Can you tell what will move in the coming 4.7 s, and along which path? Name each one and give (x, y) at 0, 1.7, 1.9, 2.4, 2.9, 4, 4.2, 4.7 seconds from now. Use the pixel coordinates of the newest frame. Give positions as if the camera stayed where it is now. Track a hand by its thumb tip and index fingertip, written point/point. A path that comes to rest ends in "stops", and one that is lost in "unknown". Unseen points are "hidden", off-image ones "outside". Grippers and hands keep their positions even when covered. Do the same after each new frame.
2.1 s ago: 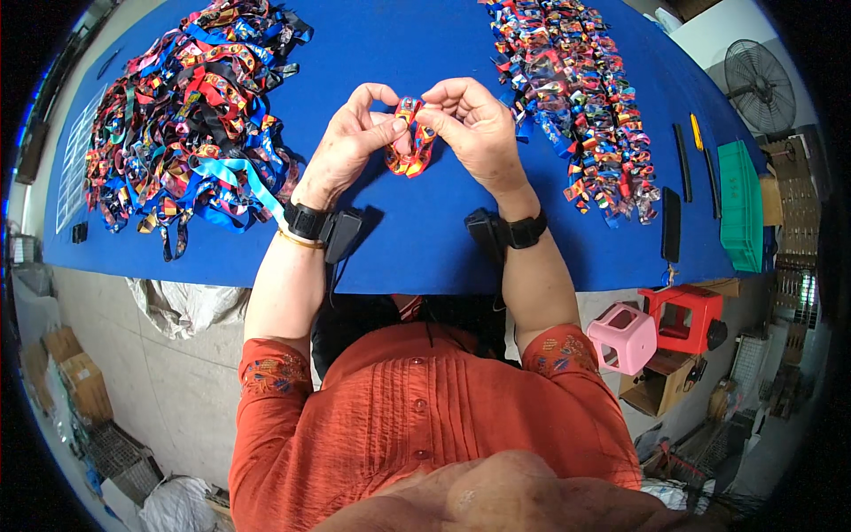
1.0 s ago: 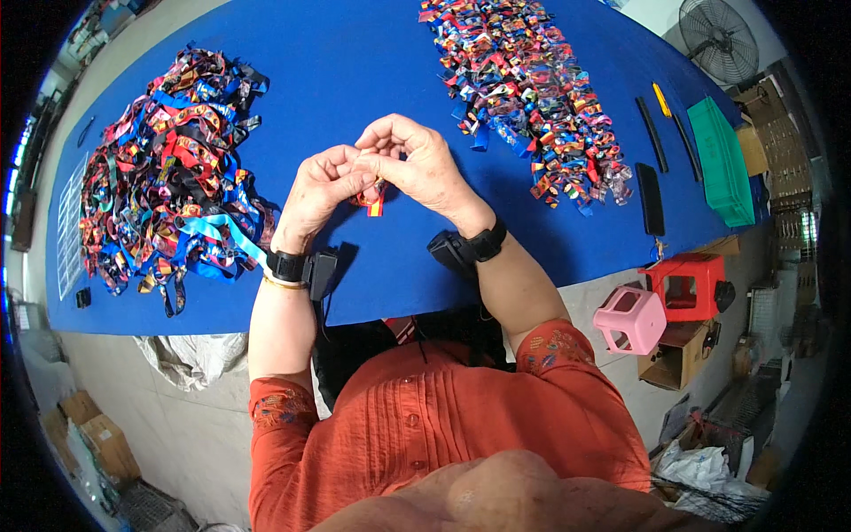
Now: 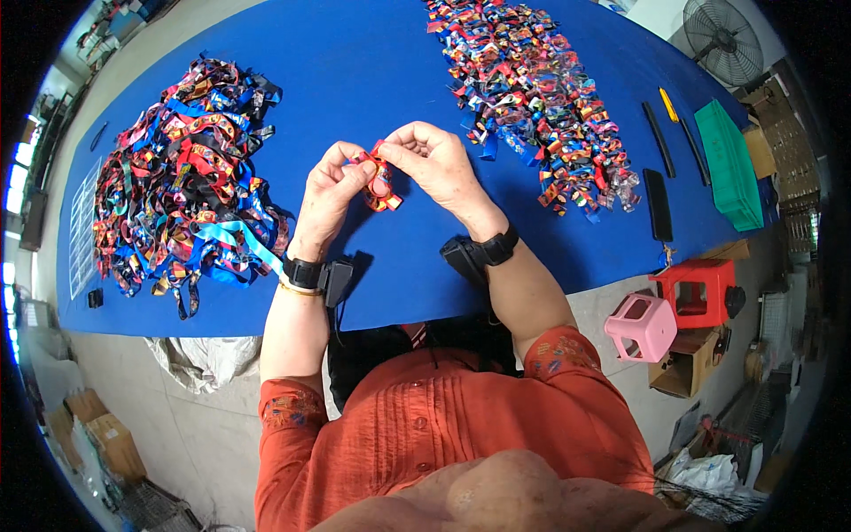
left hand: (369, 164)/(369, 161) (370, 177)/(358, 172) (371, 180)/(359, 174) (380, 181)/(368, 177) (376, 172)/(363, 171) (373, 171)/(360, 172) stops
right hand: (383, 149)/(384, 150) (388, 169)/(373, 154) (387, 168)/(373, 153) (385, 175)/(377, 156) (383, 168)/(376, 155) (377, 172)/(378, 148) stops

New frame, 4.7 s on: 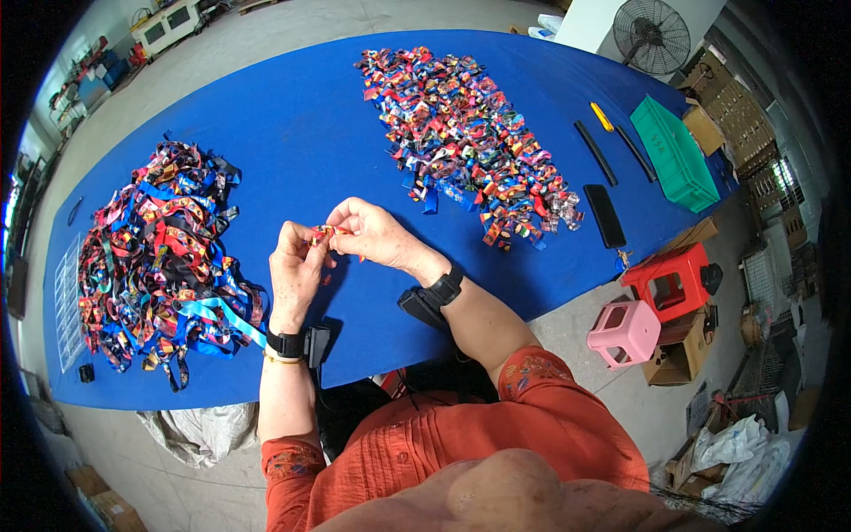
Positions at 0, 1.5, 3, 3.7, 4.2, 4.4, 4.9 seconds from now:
red patterned ribbon: (327, 235) (342, 247) (353, 261) (354, 255) (349, 249) stops
left hand: (325, 236)/(316, 240) (320, 244)/(319, 239) (342, 268)/(333, 271) (339, 264)/(330, 266) (333, 256)/(326, 257) (329, 251)/(324, 255) (327, 252)/(324, 255)
right hand: (331, 242)/(329, 225) (334, 227)/(334, 244) (338, 238)/(340, 253) (340, 235)/(344, 245) stops

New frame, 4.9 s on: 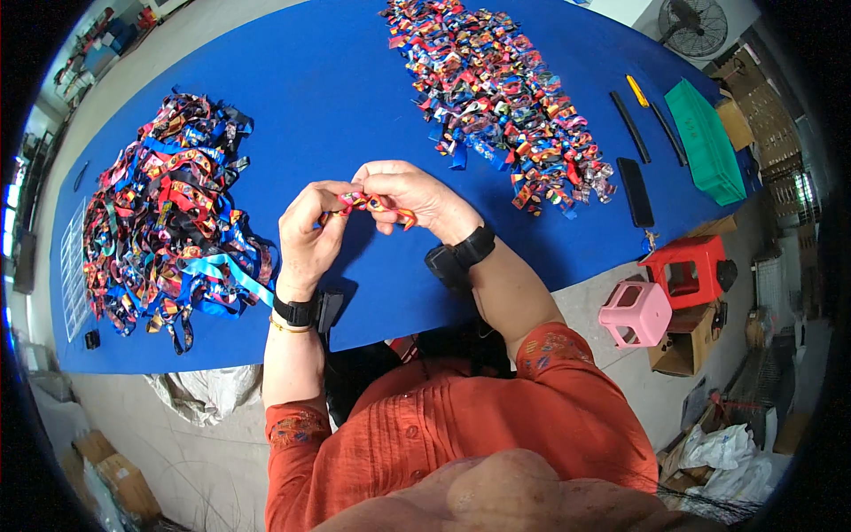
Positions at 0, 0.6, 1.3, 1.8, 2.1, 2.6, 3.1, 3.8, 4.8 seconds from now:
red patterned ribbon: (364, 203) (363, 199) (370, 206) (375, 217) (370, 207) (378, 220) (373, 214) (340, 209) (346, 226)
left hand: (345, 206)/(342, 208) (346, 207)/(339, 214) (346, 209)/(340, 217) (356, 219)/(344, 228) (349, 216)/(336, 225) (354, 224)/(343, 232) (352, 230)/(346, 234) (335, 229)/(325, 226) (312, 232)/(318, 223)
right hand: (360, 183)/(359, 194) (358, 173)/(354, 187) (363, 184)/(363, 196) (359, 187)/(362, 200) (361, 184)/(357, 190) (367, 187)/(368, 203) (362, 191)/(363, 201) (346, 184)/(343, 197) (337, 196)/(337, 205)

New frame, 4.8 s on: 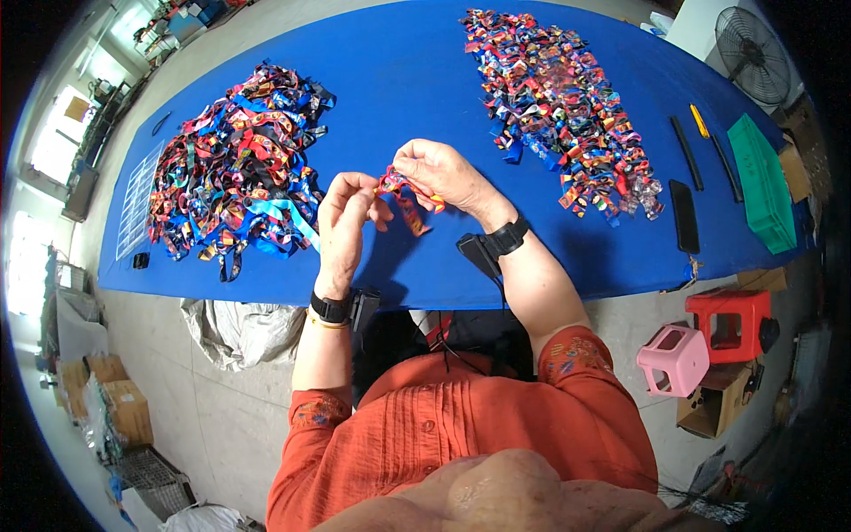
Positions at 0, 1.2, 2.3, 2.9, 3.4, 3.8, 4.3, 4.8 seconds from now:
right hand: (397, 161)/(396, 171) (388, 179)/(387, 182) (391, 162)/(388, 167) (388, 169)/(388, 172) (392, 175)/(386, 171) stops

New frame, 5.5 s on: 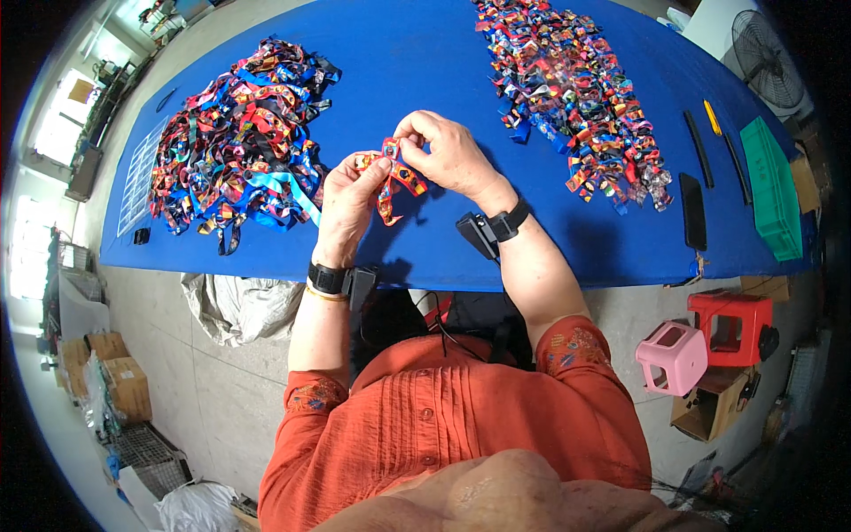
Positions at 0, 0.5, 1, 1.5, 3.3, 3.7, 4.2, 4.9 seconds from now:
red patterned ribbon: (394, 169) (390, 170) (381, 157) (382, 155) (382, 155) (379, 161) (377, 161) (372, 158)
left hand: (382, 162)/(386, 157) (371, 155)/(379, 152) (362, 150)/(368, 153) (359, 151)/(364, 154) (360, 156)/(359, 135) (358, 159)/(358, 146) (356, 157)/(361, 147) (346, 156)/(347, 156)
right hand: (402, 143)/(406, 137) (394, 148)/(392, 147) (395, 139)/(395, 145) (395, 133)/(399, 132) (392, 136)/(399, 146) (389, 140)/(395, 147) stops

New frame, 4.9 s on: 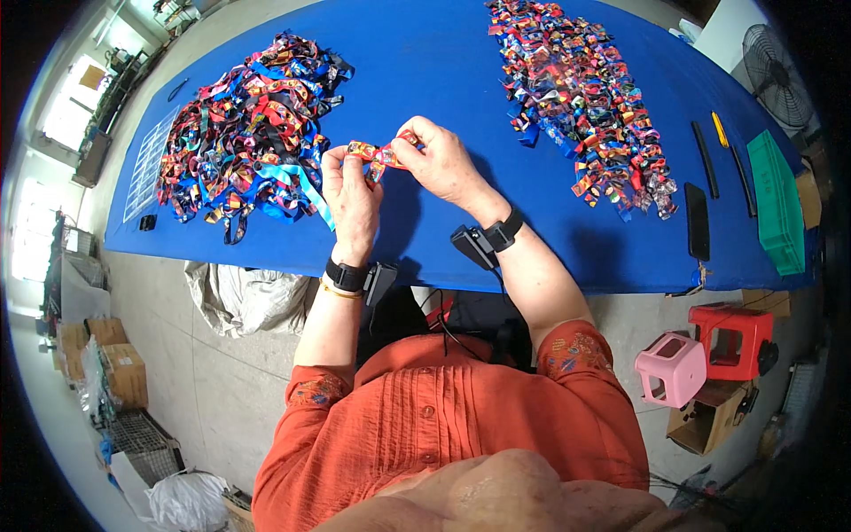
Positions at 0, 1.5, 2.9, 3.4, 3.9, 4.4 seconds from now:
red patterned ribbon: (382, 154) (401, 161) (403, 171) (392, 167) stops
left hand: (356, 151)/(357, 151) (389, 156)/(386, 143) (385, 163)/(397, 157) (375, 161)/(387, 158) (366, 160)/(380, 159) (372, 161)/(384, 165)

